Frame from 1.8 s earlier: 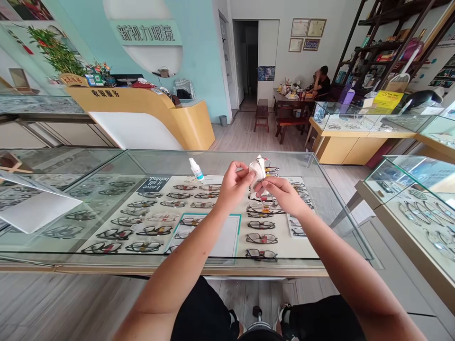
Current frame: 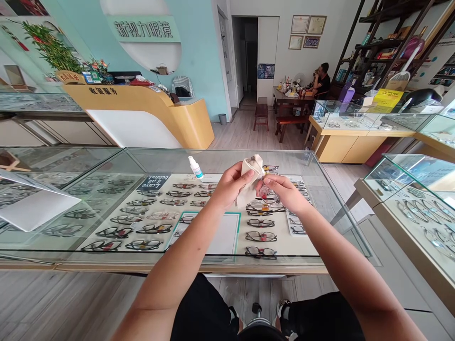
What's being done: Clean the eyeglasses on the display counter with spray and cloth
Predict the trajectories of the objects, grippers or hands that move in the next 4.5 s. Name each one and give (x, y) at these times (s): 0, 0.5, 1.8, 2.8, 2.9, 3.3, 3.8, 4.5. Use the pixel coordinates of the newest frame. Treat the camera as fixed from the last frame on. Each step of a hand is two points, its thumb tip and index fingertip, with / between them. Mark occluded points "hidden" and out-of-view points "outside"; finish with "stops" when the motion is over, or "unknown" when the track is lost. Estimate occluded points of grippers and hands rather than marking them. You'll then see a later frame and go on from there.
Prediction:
left hand: (256, 170)/(254, 170) (258, 174)/(255, 168) (250, 165)/(254, 171) (263, 182)/(257, 178) (261, 177)/(258, 177) (252, 167)/(252, 180) (257, 179)/(257, 177) (263, 182)/(258, 175)
right hand: (263, 178)/(257, 192) (261, 179)/(256, 193) (253, 187)/(251, 201) (258, 186)/(256, 199) (257, 187)/(256, 199) (260, 184)/(258, 197) stops

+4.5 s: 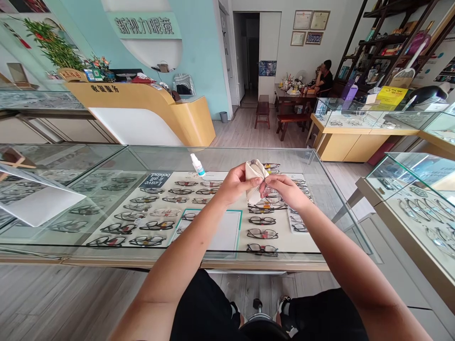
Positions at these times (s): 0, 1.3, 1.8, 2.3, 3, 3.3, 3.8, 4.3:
beige cleaning cloth: (255, 178) (254, 179) (254, 176) (265, 193) (264, 194) (264, 194) (263, 195) (265, 188)
clear-framed eyeglasses: (262, 181) (264, 181) (262, 182) (276, 164) (266, 166) (264, 166) (263, 168) (269, 167)
left hand: (265, 179)/(260, 172) (266, 182)/(262, 173) (249, 162)/(250, 178) (262, 173)/(260, 187) (268, 177)/(257, 194) (270, 180)/(269, 190) (276, 189)/(272, 189) (280, 192)/(276, 185)
right hand: (262, 179)/(261, 193) (262, 180)/(262, 196) (263, 179)/(260, 195) (282, 164)/(269, 174) (270, 172)/(255, 179) (269, 172)/(253, 181) (268, 172)/(254, 180) (274, 166)/(258, 174)

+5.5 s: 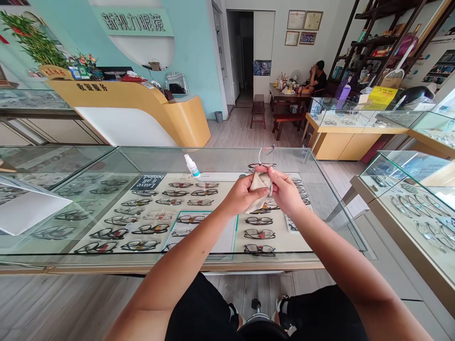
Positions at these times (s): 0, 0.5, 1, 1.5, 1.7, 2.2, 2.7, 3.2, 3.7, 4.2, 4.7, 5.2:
beige cleaning cloth: (259, 188) (255, 191) (261, 188) (255, 191) (259, 189) (254, 191) (251, 189) (215, 188) (200, 195) (200, 195) (200, 195) hidden
clear-framed eyeglasses: (266, 168) (265, 167) (267, 166) (265, 168) (266, 168) (266, 168) (275, 161) (273, 162) (263, 171) (261, 172) (254, 157) (253, 84)
left hand: (273, 190)/(271, 186) (260, 174)/(262, 187) (266, 182)/(267, 183) (264, 176)/(262, 181) (260, 174)/(265, 183) (262, 176)/(263, 182) (254, 168)/(261, 176) (231, 175)/(221, 176) (259, 179)/(250, 151) (261, 180)/(257, 160) (248, 167)/(229, 151) (247, 103)/(185, 58)
right hand: (269, 167)/(254, 174) (264, 173)/(249, 174) (269, 167)/(255, 168) (264, 174)/(248, 176) (267, 170)/(253, 177) (262, 175)/(246, 178) (276, 162)/(264, 168) (277, 161)/(269, 174) (271, 173)/(268, 189) (269, 181)/(270, 195) (287, 166)/(286, 155) (289, 113)/(306, 71)

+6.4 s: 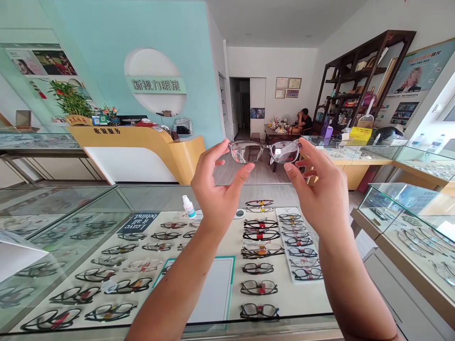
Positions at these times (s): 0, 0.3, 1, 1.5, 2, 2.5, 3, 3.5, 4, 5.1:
clear-framed eyeglasses: (264, 152) (264, 151) (265, 153) (267, 153) (266, 154) (266, 154) (265, 155) (264, 156) (266, 155) (254, 151)
left hand: (252, 165)/(229, 141) (252, 166)/(225, 139) (255, 166)/(231, 141) (255, 168)/(232, 142) (257, 169)/(232, 144) (257, 171)/(228, 145) (258, 173)/(227, 145) (259, 172)/(230, 147) (260, 171)/(230, 146) (249, 164)/(219, 135)
right hand: (290, 165)/(293, 138) (288, 165)/(292, 140) (289, 167)/(290, 143) (288, 167)/(293, 140) (290, 166)/(294, 137) (291, 167)/(294, 136) (291, 169)/(294, 135) (289, 167)/(291, 138) (289, 167)/(292, 138) (284, 174)/(281, 136)

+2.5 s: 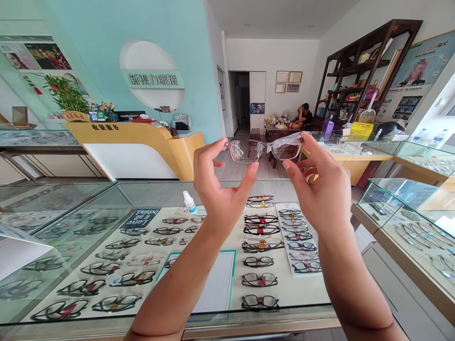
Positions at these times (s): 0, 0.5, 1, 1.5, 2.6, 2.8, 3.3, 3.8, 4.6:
clear-framed eyeglasses: (265, 150) (264, 150) (263, 151) (265, 150) (253, 146) (253, 146) (253, 145) (258, 149) (257, 162)
left hand: (257, 166)/(227, 140) (258, 168)/(226, 140) (259, 167)/(229, 142) (260, 167)/(230, 141) (248, 160)/(218, 130) (251, 160)/(215, 130) (245, 159)/(214, 132) (255, 166)/(216, 135) (252, 175)/(224, 153)
right hand: (291, 162)/(294, 131) (291, 164)/(294, 130) (288, 163)/(291, 132) (289, 163)/(292, 133) (284, 169)/(280, 131) (285, 167)/(282, 130) (303, 153)/(294, 136) (303, 147)/(287, 140) (293, 161)/(288, 157)

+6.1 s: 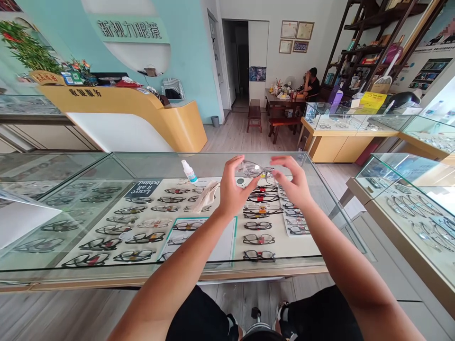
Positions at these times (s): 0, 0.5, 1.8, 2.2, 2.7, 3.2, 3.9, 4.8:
left hand: (259, 177)/(244, 157) (260, 180)/(249, 160) (261, 175)/(258, 176) (254, 169)/(249, 173) (252, 168)/(251, 169) (257, 180)/(258, 181) (258, 176)/(258, 174) (257, 166)/(251, 169)
right hand: (273, 170)/(270, 167) (266, 174)/(265, 179) (259, 181)/(253, 173) (252, 187)/(247, 175) unknown

